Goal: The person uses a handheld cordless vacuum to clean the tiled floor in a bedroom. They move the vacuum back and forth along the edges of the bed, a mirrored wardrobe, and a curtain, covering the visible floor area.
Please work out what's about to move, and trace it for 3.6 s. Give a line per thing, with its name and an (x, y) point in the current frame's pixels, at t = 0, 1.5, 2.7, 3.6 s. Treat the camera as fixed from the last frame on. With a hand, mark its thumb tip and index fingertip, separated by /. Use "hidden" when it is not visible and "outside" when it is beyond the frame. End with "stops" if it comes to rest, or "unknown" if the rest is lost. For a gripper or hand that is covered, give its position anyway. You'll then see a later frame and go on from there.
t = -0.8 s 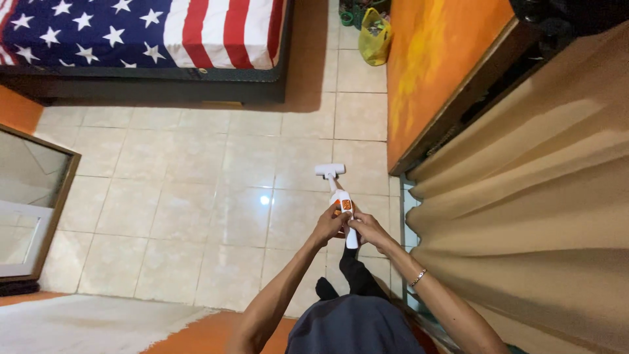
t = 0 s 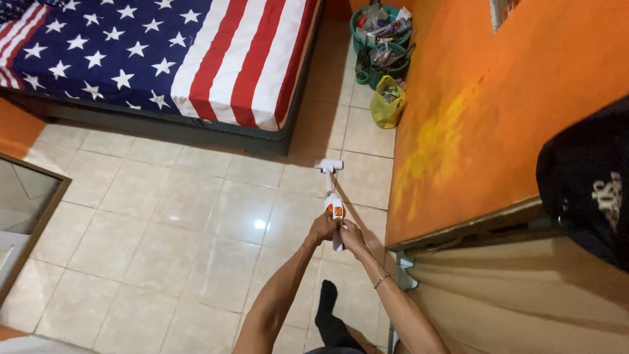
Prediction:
white and orange cordless stick vacuum: (333, 202) (293, 237) (328, 153) (291, 222)
left hand: (340, 217)/(335, 216) (301, 253)/(301, 248) (335, 169)/(333, 168) (293, 238)/(295, 236)
right hand: (335, 224)/(332, 225) (293, 266)/(294, 252) (331, 174)/(332, 176) (286, 245)/(290, 248)

